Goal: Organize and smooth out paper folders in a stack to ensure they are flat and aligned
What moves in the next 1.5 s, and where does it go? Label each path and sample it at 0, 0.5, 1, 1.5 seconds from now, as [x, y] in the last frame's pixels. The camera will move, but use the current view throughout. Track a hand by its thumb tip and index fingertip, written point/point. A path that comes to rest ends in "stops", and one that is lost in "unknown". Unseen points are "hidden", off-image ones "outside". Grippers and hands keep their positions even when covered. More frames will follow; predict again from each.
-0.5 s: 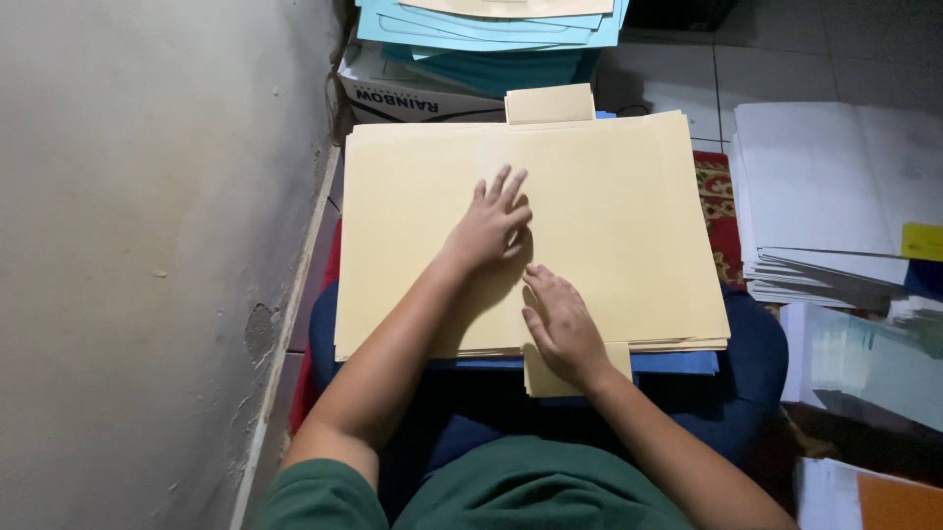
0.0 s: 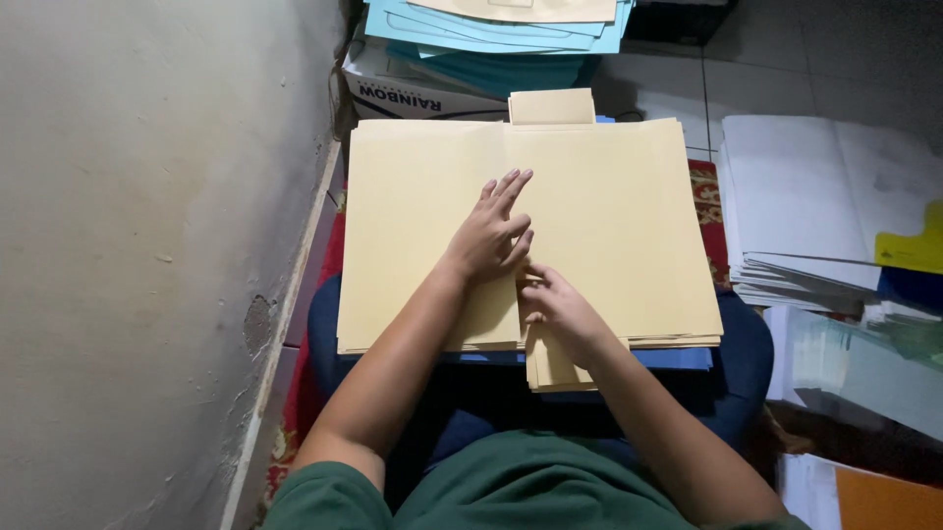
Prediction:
cream paper folder with printed cover: [523, 233] [482, 147] [492, 221] [531, 213]
left hand: [533, 236]/[520, 233] [502, 255]/[499, 234] [488, 254]/[494, 262] [534, 267]/[538, 289]
right hand: [519, 291]/[515, 267] [546, 270]/[542, 229] [600, 302]/[625, 253] [587, 280]/[582, 284]

